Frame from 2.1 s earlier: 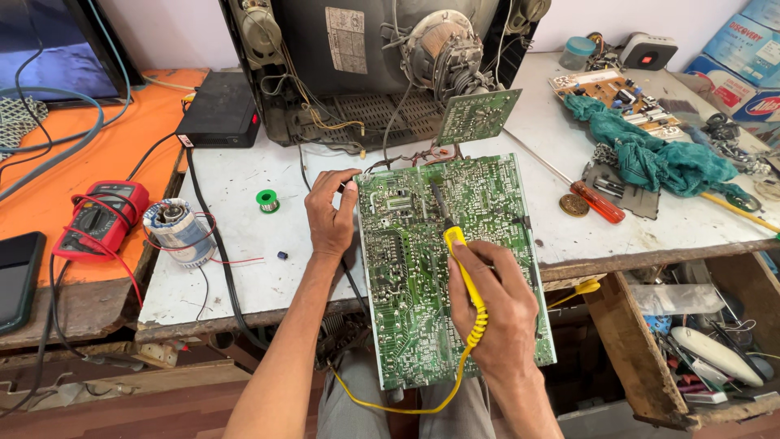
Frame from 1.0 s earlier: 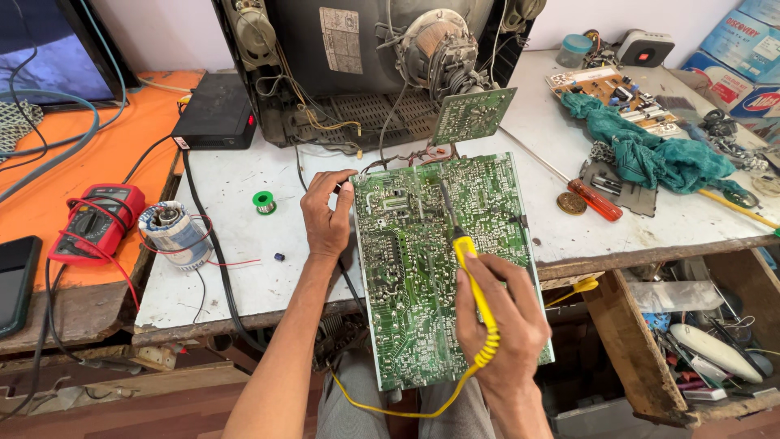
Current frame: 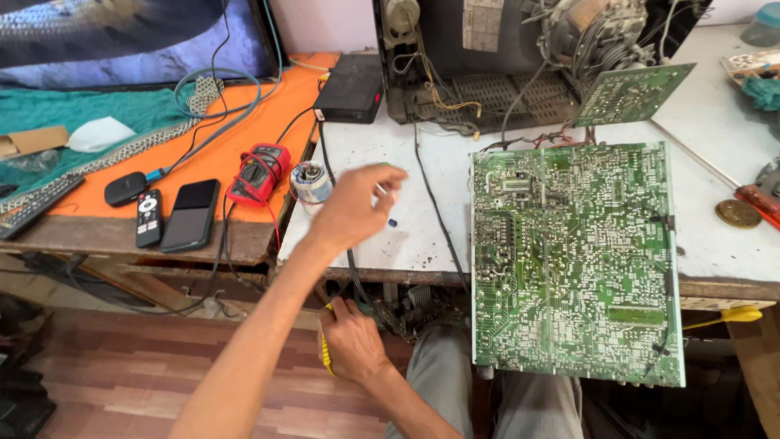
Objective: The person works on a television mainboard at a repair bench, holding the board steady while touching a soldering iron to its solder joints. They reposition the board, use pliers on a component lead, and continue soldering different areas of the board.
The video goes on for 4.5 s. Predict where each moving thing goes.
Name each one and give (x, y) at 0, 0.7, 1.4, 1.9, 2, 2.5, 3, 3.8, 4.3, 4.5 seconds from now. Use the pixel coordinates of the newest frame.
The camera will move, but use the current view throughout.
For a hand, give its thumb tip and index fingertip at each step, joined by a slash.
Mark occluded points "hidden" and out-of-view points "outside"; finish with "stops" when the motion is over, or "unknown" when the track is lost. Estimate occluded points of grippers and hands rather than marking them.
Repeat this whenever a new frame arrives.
yellow soldering iron: (329, 312) (329, 307) hidden hidden hidden hidden (346, 303) stops
small blue component: (392, 223) hidden hidden hidden hidden hidden hidden hidden (501, 280) (535, 281)
red-handled pliers: hidden hidden hidden hidden hidden hidden hidden outside (736, 403) (611, 374)
left hand: (394, 195)/(402, 177) (396, 223)/(401, 214) (405, 224)/(408, 216) (397, 221)/(398, 217) (393, 219)/(396, 217) (393, 222)/(393, 215) (404, 221)/(408, 215) (401, 217)/(403, 207) (493, 279)/(497, 268) (527, 282)/(532, 268)
right hand: (331, 335)/(328, 320) (323, 340)/(318, 317) (314, 348)/(306, 333) unknown

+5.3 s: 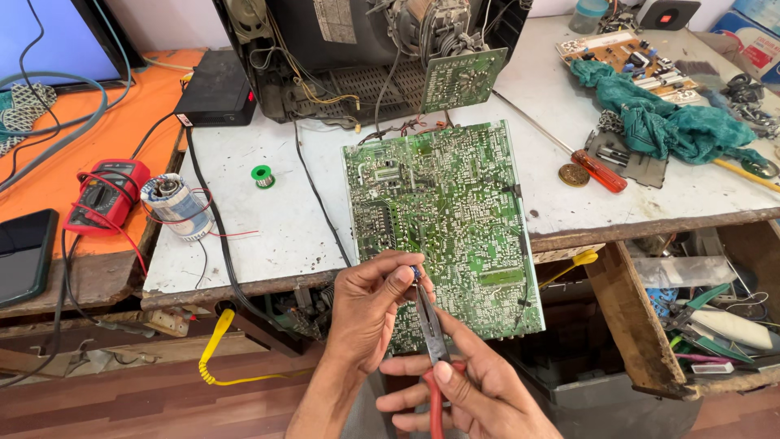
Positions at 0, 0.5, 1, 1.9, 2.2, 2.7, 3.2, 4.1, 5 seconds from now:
small blue component: (416, 273) (420, 275) (423, 277) (423, 276) (424, 277) (426, 284) (427, 290) (427, 280) (406, 265)
red-handled pliers: (436, 350) (442, 348) (444, 349) (450, 350) (454, 348) (454, 352) (455, 355) (463, 352) (670, 297)
left hand: (410, 271)/(421, 258) (415, 278)/(425, 265) (418, 277)/(426, 268) (418, 273)/(428, 265) (416, 273)/(426, 264) (418, 278)/(428, 272) (421, 282)/(429, 277) (420, 278)/(430, 265) (397, 263)/(404, 251)
right hand: (439, 359)/(420, 307) (446, 358)/(425, 305) (451, 358)/(429, 310) (455, 354)/(429, 310) (457, 351)/(429, 308) (461, 356)/(432, 313) (452, 370)/(431, 324) (473, 351)/(437, 313) (641, 305)/(670, 263)

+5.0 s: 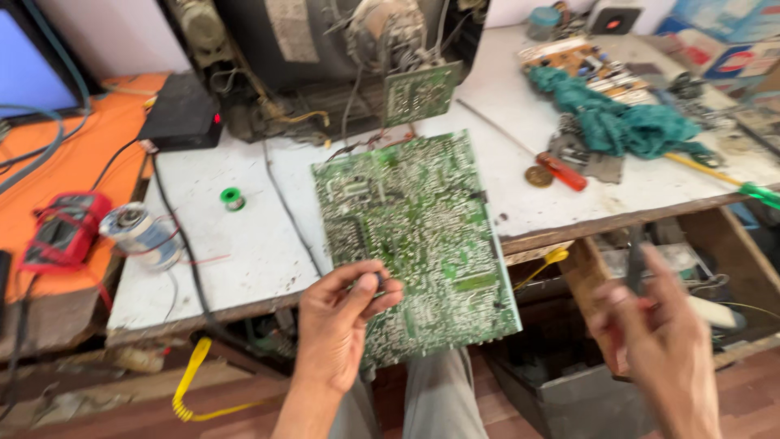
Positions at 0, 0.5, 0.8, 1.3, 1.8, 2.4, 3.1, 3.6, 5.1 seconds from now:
yellow soldering iron: (199, 354) (199, 354) (199, 354) (199, 354) (199, 354) (199, 354) (199, 354) (196, 356) (325, 340)
small blue component: (380, 280) (380, 277) (421, 287) (424, 259) (440, 243) (434, 245) (363, 245) hidden (209, 308)
red-handled pliers: (634, 293) (652, 316) (664, 332) (664, 332) (664, 332) (664, 332) (664, 332) hidden hidden
round brown flux tin: (539, 177) (539, 177) (539, 177) (526, 184) (444, 259) (434, 262) (539, 201) (526, 211) (526, 211)
left hand: (371, 279)/(378, 266) (380, 280)/(383, 263) (415, 289)/(421, 272) (418, 270)/(419, 247) (443, 252)/(441, 234) (431, 256)/(429, 237) (355, 257)/(353, 241) (181, 367)/(180, 357) (198, 323)/(195, 306)
right hand: (611, 301)/(634, 258) (646, 272)/(649, 268) (530, 193)/(560, 170) (514, 201)/(565, 164) (435, 285)/(522, 229) (426, 287)/(510, 239) (527, 215)/(603, 178) (527, 213)/(575, 188) (313, 336)/(311, 308)

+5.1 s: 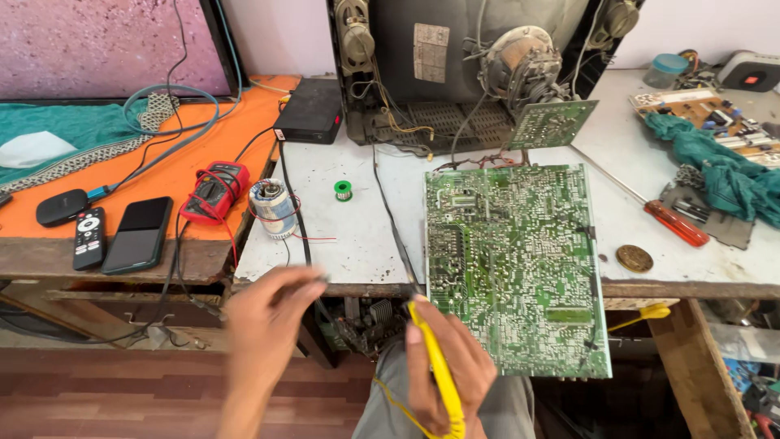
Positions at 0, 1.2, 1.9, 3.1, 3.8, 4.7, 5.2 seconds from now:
yellow soldering iron: (424, 332) (407, 328) (407, 327) (405, 324) (325, 378) hidden hidden
small blue component: (324, 280) (372, 259) (370, 258) (370, 257) (309, 216) (345, 234) (399, 229)
left hand: (314, 291)/(313, 276) (367, 264)/(366, 253) (367, 263)/(366, 252) (366, 262)/(366, 251) (304, 225)/(304, 213) (337, 231)/(344, 233) (399, 219)/(401, 223)
right hand: (415, 325)/(419, 299) (406, 335)/(409, 311) (406, 334)/(411, 311) (404, 332)/(409, 307) (317, 369)/(317, 351) (288, 369)/(289, 358) (638, 273)/(649, 270)

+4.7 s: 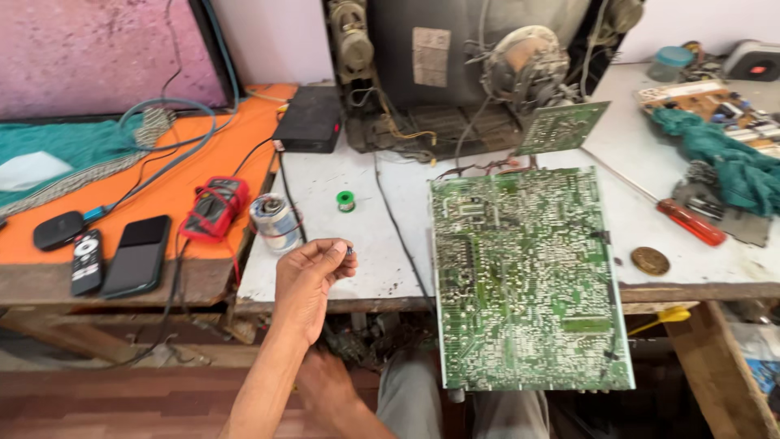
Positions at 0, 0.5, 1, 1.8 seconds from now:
large green TV mainboard: (526, 276) (526, 276) (525, 278) (517, 293)
small blue component: (350, 250) (405, 241) hidden hidden
left hand: (341, 247)/(348, 248) (404, 231)/(406, 234) (422, 237)/(422, 235) (407, 260)/(405, 257)
right hand: (296, 387)/(297, 376) (659, 280)/(671, 278) (622, 243)/(624, 223) (625, 280)/(622, 236)

